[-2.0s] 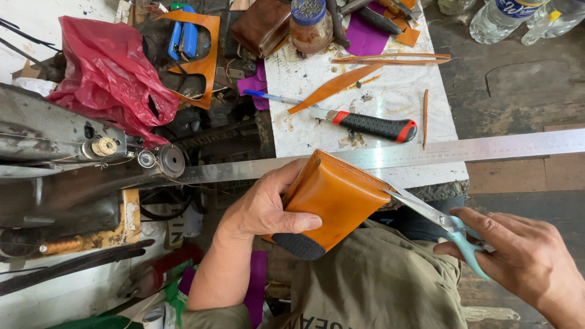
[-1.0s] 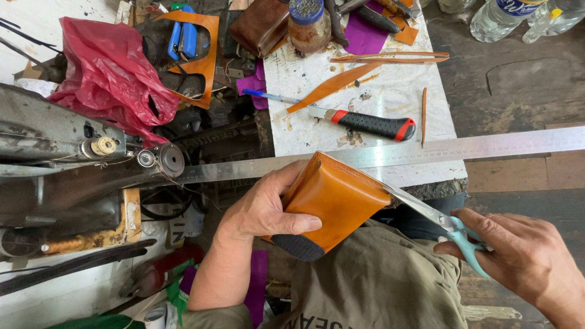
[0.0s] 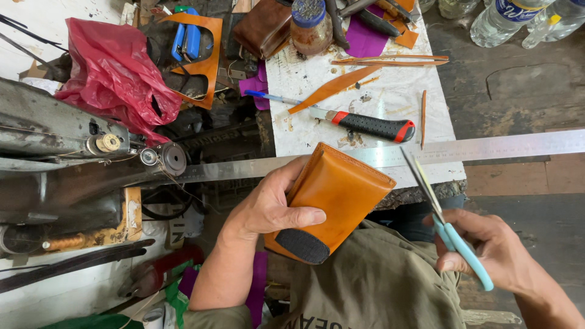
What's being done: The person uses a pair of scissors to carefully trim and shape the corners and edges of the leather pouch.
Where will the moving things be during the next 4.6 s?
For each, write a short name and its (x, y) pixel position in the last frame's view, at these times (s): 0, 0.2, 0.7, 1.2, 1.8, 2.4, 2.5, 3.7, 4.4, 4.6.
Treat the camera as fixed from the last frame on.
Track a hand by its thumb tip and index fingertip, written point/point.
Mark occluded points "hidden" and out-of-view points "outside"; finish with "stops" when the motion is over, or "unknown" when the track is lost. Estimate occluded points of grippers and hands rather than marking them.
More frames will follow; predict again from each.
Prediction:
orange leather pouch with black velcro: (329, 203) (328, 205) (327, 211) (328, 211) (332, 211) (334, 213) stops
scissors with light blue handles: (441, 217) (434, 225) (432, 231) (426, 226) (429, 227) (431, 230) (431, 230) (426, 226) (434, 234) (432, 236)
left hand: (320, 219)/(335, 171) (321, 220)/(339, 170) (325, 226)/(345, 176) (326, 226)/(346, 179) (329, 226)/(347, 179) (329, 228)/(347, 182) (329, 228)/(347, 182) (330, 228)/(347, 181) (325, 229)/(344, 184) (330, 231)/(348, 185)
right hand: (442, 274)/(427, 232) (443, 282)/(418, 234) (445, 287)/(412, 238) (439, 283)/(413, 234) (443, 286)/(416, 237) (450, 291)/(415, 245) (451, 291)/(416, 245) (430, 282)/(417, 230) (449, 291)/(419, 245) (452, 293)/(418, 251)

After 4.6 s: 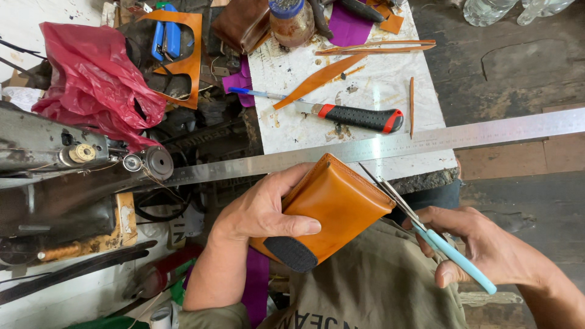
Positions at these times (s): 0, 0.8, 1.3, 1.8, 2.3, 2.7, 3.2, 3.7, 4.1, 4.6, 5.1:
orange leather pouch with black velcro: (323, 212) (324, 212) (325, 211) (327, 211) (323, 192) (316, 174) (307, 174) (327, 179) stops
scissors with light blue handles: (422, 228) (420, 227) (421, 226) (419, 218) (454, 185) (414, 186) (399, 185) (382, 175) (382, 176) (380, 177) (378, 183)
left hand: (315, 230)/(333, 181) (318, 230)/(338, 182) (319, 229)/(337, 181) (321, 228)/(339, 179) (313, 206)/(320, 158) (310, 187)/(306, 142) (299, 184)/(294, 143) (304, 183)/(292, 134) (306, 189)/(292, 139) (308, 191)/(294, 140) (306, 191)/(293, 143)
right hand: (442, 286)/(409, 243) (445, 284)/(415, 249) (442, 283)/(402, 239) (425, 274)/(414, 233) (461, 241)/(419, 198) (405, 234)/(394, 201) (386, 231)/(378, 199) (382, 216)/(385, 180) (386, 207)/(390, 176) (387, 201)/(387, 178) (381, 205)/(385, 182)

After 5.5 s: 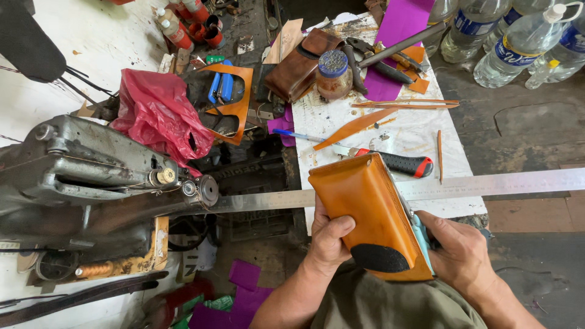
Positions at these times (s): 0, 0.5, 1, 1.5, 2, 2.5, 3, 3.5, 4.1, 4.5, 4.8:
orange leather pouch with black velcro: (367, 215) (369, 216) (379, 218) (384, 223) (390, 224) (391, 221) (390, 221) (385, 225) (372, 230) (341, 221) (332, 224)
scissors with light blue handles: (412, 222) (426, 219) (427, 225) (433, 225) (439, 219) (439, 219) (438, 218) (431, 219) (451, 205) (387, 146) (339, 128)
left hand: (349, 226)/(338, 183) (355, 225)/(341, 178) (364, 223)/(350, 176) (370, 226)/(359, 179) (377, 228)/(367, 183) (378, 226)/(370, 184) (379, 227)/(369, 184) (373, 228)/(363, 189) (362, 235)/(355, 195) (340, 225)/(331, 197) (331, 236)/(325, 203)
right hand: (418, 240)/(419, 221) (416, 249)/(415, 220) (415, 254)/(416, 227) (416, 258)/(417, 227) (424, 250)/(423, 229) (422, 253)/(423, 228) (421, 250)/(424, 226) (417, 250)/(421, 225) (433, 245)/(446, 213) (408, 170)/(416, 144) (355, 149)/(367, 125)

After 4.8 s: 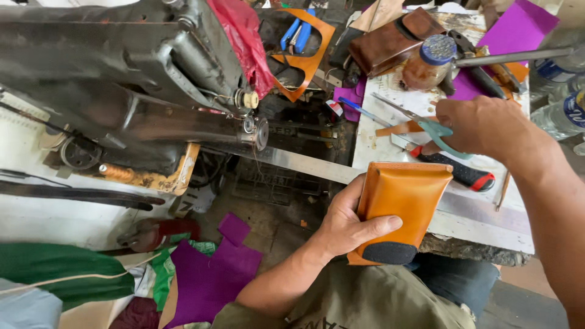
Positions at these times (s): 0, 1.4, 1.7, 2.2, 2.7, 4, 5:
orange leather pouch with black velcro: (398, 213) (510, 201) (476, 190) (446, 193) (368, 195) (429, 244) (430, 246)
scissors with light blue handles: (420, 122) (429, 127) (429, 127) (429, 127) (429, 127) (511, 281) (472, 281)
left hand: (397, 224)/(394, 190) (378, 187)/(415, 163) (395, 195)/(396, 183) (395, 192)/(404, 159) (362, 190)/(366, 175) (428, 234)/(440, 224) (431, 234)/(442, 223)
right hand: (427, 149)/(447, 129) (583, 241)/outside (545, 241)/(563, 227) (472, 260)/(493, 215) (481, 224)/(470, 230) (487, 298)/(471, 288) (450, 309)/(440, 282)

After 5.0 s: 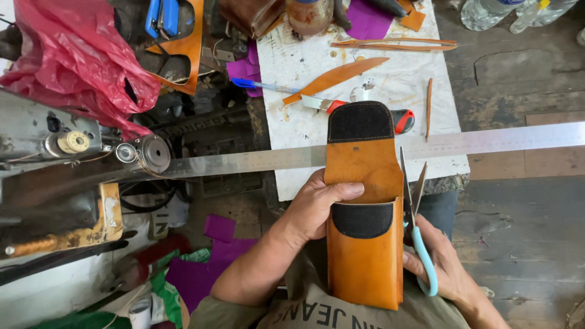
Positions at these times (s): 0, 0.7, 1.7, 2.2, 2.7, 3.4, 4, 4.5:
orange leather pouch with black velcro: (364, 206) (368, 208) (376, 213) (383, 214) (384, 215) (383, 216) stops
scissors with light blue handles: (414, 224) (410, 214) (418, 216) (425, 217) (429, 219) (441, 219) (428, 222) (425, 219)
left hand: (361, 194)/(371, 176) (366, 195)/(377, 180) (376, 201)/(386, 187) (382, 202)/(394, 190) (385, 203)/(397, 190) (382, 204)/(393, 187) (381, 205)/(390, 188) (380, 205)/(387, 193)
right hand: (401, 258)/(392, 229) (395, 244)/(389, 212) (402, 249)/(398, 223) (408, 247)/(405, 223) (413, 251)/(411, 223) (422, 255)/(420, 225) (413, 256)/(412, 234) (409, 250)/(410, 231)

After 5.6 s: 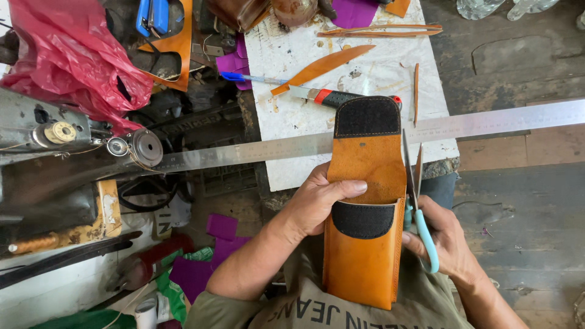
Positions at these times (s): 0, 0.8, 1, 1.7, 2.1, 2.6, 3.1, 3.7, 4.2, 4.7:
orange leather pouch with black velcro: (365, 202) (365, 201) (367, 201) (366, 202) (388, 217) (407, 180) (344, 177) (336, 150) (344, 139) (323, 141)
scissors with light blue handles: (416, 205) (412, 202) (413, 200) (460, 179) (514, 141) (520, 168) (485, 182) (463, 197) (475, 193) (471, 185)
left hand: (364, 191)/(373, 175) (366, 191)/(374, 176) (365, 190)/(374, 175) (360, 182)/(371, 169) (374, 233)/(399, 191) (303, 236)/(335, 197) (329, 233)/(327, 226) (338, 192)/(340, 163) (363, 183)/(358, 162) (339, 188)/(334, 167)
right hand: (402, 239)/(402, 216) (397, 230)/(400, 212) (398, 234)/(403, 212) (428, 231)/(421, 188) (459, 181)/(461, 127) (508, 130)/(514, 115) (431, 199)/(451, 182) (407, 206)/(431, 201) (416, 207)/(438, 197) (440, 226)/(443, 205)

